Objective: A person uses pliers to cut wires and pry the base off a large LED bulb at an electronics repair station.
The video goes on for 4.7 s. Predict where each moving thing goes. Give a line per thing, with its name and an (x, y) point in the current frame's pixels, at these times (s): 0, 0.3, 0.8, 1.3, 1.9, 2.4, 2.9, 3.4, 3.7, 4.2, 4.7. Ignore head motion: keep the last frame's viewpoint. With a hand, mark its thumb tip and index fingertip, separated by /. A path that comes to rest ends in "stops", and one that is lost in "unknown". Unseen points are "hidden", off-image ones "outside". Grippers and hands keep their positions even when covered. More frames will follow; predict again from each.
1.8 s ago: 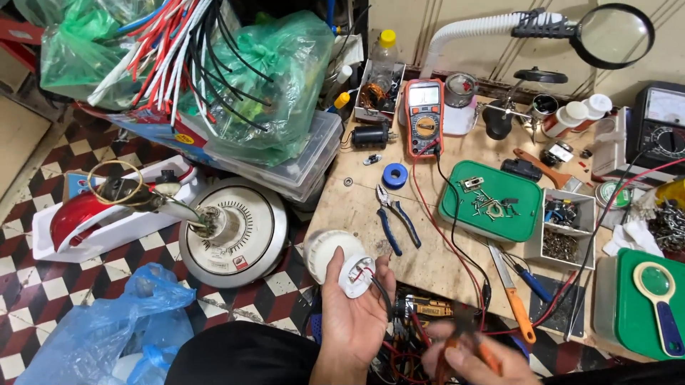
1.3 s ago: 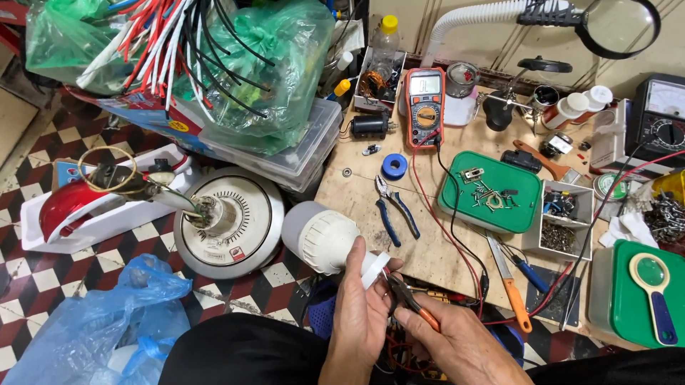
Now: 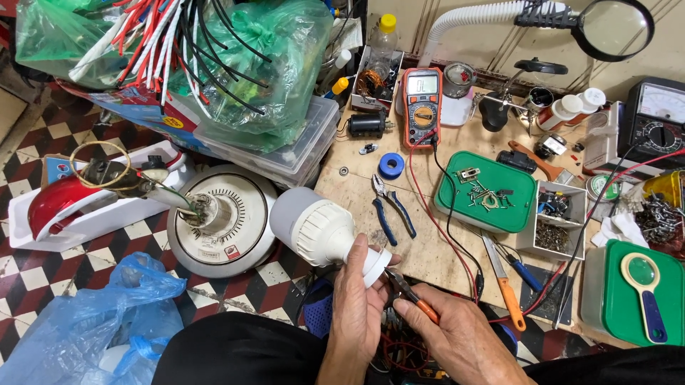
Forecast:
large white LED bulb with socket: (322, 231) (319, 231) (320, 231) (322, 230) (329, 229) (330, 231) (334, 237) (373, 243) (372, 241) (330, 248) (319, 244)
orange-handled wire cutters: (410, 296) (407, 299) (413, 296) (412, 297) (416, 298) (417, 299) (425, 306) (346, 332) (331, 335) (402, 309) (401, 303)
left hand: (360, 240)/(374, 248) (358, 240)/(371, 250) (359, 242)/(371, 250) (363, 242)/(372, 247) (372, 244)/(378, 243) (371, 244)/(378, 248) (358, 238)/(375, 247) (350, 241)/(381, 246) stops
right hand: (399, 303)/(412, 322) (396, 310)/(401, 302) (401, 305)/(405, 319) (401, 306)/(412, 315) (402, 307)/(420, 323) (402, 305)/(421, 321) (415, 316)/(422, 326) (334, 337)/(327, 361) (316, 350)/(314, 376) (393, 321)/(394, 302) (390, 315)/(390, 285)

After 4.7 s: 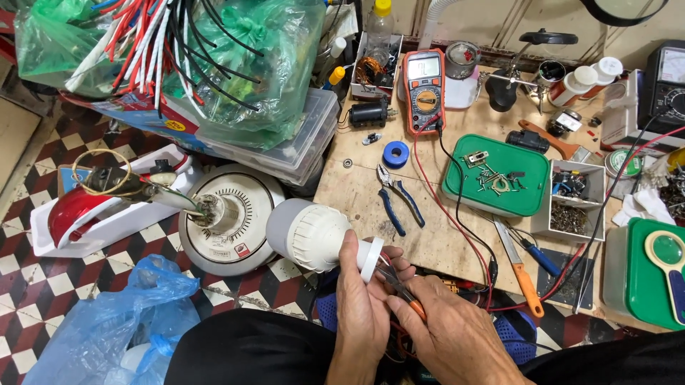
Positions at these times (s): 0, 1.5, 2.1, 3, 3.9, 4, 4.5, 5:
large white LED bulb with socket: (318, 237) (320, 236) (323, 235) (312, 236) (313, 235) (314, 235) (338, 243) (371, 250)
orange-handled wire cutters: (405, 293) (406, 290) (410, 295) (407, 290) (409, 293) (410, 292) (394, 283) (383, 277)
left hand: (347, 234)/(376, 242) (351, 235)/(386, 247) (349, 235)/(382, 243) (347, 236)/(376, 246) (349, 234)/(378, 244) (349, 235)/(379, 243) (347, 235)/(385, 245) (354, 246)/(387, 243)
right hand: (393, 305)/(393, 275) (397, 304)/(400, 274) (393, 303)/(397, 298) (396, 304)/(394, 274) (393, 304)/(393, 268) (391, 302)/(387, 260) (385, 297)/(394, 260) (379, 295)/(392, 254)

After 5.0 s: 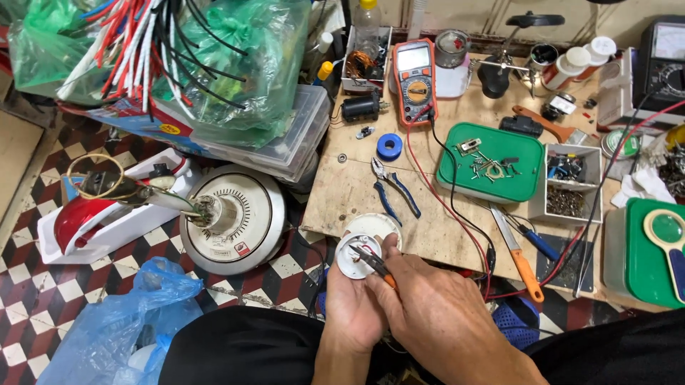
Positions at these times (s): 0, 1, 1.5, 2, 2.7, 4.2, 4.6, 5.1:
large white LED bulb with socket: (367, 241) (324, 244) (302, 241) (294, 235) (303, 229) (317, 222) stops
orange-handled wire cutters: (378, 266) (380, 275) (383, 275) (394, 276) (404, 278) (419, 286) stops
left hand: (350, 238)/(383, 233) (329, 232)/(368, 237) (324, 231)/(358, 236) (329, 232)/(362, 234) (341, 232)/(364, 233) (354, 235)/(379, 238) stops
right hand: (374, 284)/(386, 243) (365, 286)/(373, 264) (376, 289)/(379, 260) (385, 289)/(379, 243) (391, 291)/(389, 249) (400, 294)/(403, 305) (403, 293)/(395, 288) (401, 294)/(394, 275)

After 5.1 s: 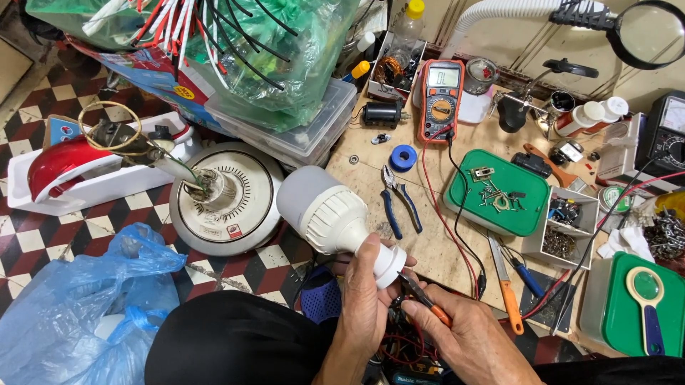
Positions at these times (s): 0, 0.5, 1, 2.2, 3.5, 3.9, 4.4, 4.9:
large white LED bulb with socket: (333, 218) (329, 217) (345, 219) (337, 220) (343, 218) stops
left hand: (373, 239)/(392, 245) (371, 240)/(391, 246) (382, 242)/(405, 250) (378, 241)/(397, 247) (383, 242)/(402, 250) stops
right hand: (406, 307)/(397, 286) (405, 315)/(404, 275) (414, 310)/(407, 285) (417, 309)/(415, 278) (415, 311)/(408, 319) (420, 314)/(413, 287) stops

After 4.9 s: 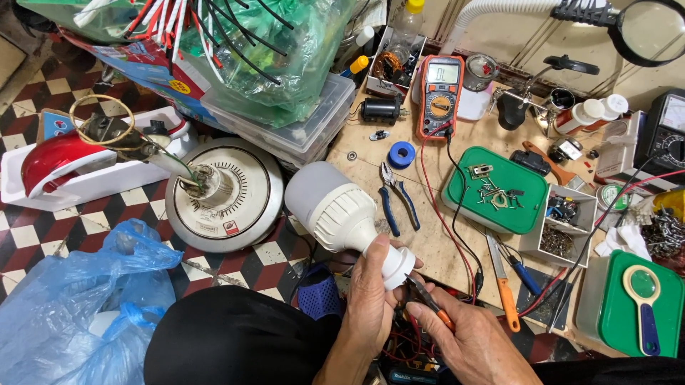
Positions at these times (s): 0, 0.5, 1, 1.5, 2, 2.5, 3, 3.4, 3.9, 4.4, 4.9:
large white LED bulb with socket: (340, 215) (338, 211) (339, 209) (324, 217) (291, 222) (239, 251) (286, 231) (328, 219) (336, 216) (329, 216) (328, 215)
orange-handled wire cutters: (429, 303) (429, 302) (428, 304) (439, 274) (441, 269) (444, 243) (437, 232) stops
blue-handled combination pliers: (394, 195) (394, 195) (394, 195) (394, 195) (394, 195) (394, 195) (401, 193) (462, 300) (441, 299) (429, 295) (429, 294)
left hand: (381, 239)/(401, 249) (382, 236)/(395, 241) (385, 236)/(399, 242) (366, 236)/(388, 243) (342, 235)/(358, 228) (310, 235)/(318, 234) (320, 225)/(337, 234) (383, 223)/(390, 223) (399, 226)/(398, 225) (396, 230)/(390, 228) (395, 230)/(391, 229)
right hand: (415, 310)/(411, 285) (412, 308)/(412, 279) (413, 310)/(412, 283) (411, 279)/(403, 277) (430, 275)/(439, 292) (407, 224)/(417, 223) (390, 208)/(399, 207) (443, 311)/(439, 309) (425, 311)/(429, 324) (418, 308)/(421, 284) (418, 310)/(420, 281)

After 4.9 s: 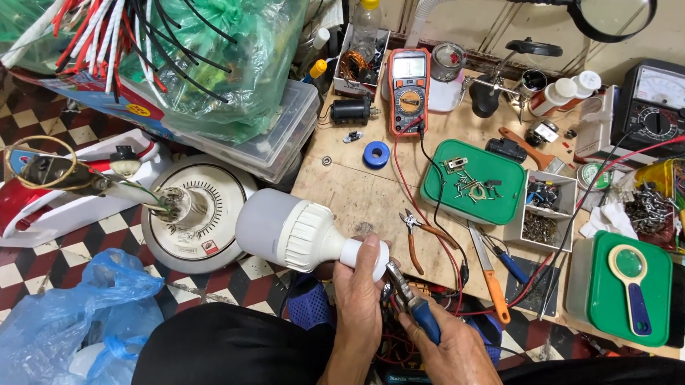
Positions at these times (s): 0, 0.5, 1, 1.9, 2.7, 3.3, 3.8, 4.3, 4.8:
large white LED bulb with socket: (302, 233) (301, 234) (299, 226) (300, 226) (283, 258) (267, 240) (270, 198) (342, 166) (382, 117)
blue-handled combination pliers: (412, 304) (414, 302) (418, 301) (409, 283) (348, 211) (352, 218) (352, 218) hidden hidden
left hand: (371, 242)/(369, 239) (372, 241)/(368, 240) (377, 240)/(366, 236) (374, 236)/(342, 234) (298, 237)/(318, 237) (306, 234)/(319, 238) (340, 267)/(339, 258) (320, 296)/(325, 279) (226, 219)/(258, 196)
right hand: (403, 320)/(405, 289) (403, 315)/(408, 285) (408, 314)/(413, 290) (408, 301)/(416, 283) (353, 231)/(371, 200) (346, 286)/(337, 274) (376, 250)/(365, 224) (320, 250)/(301, 201) (313, 181)/(324, 134)

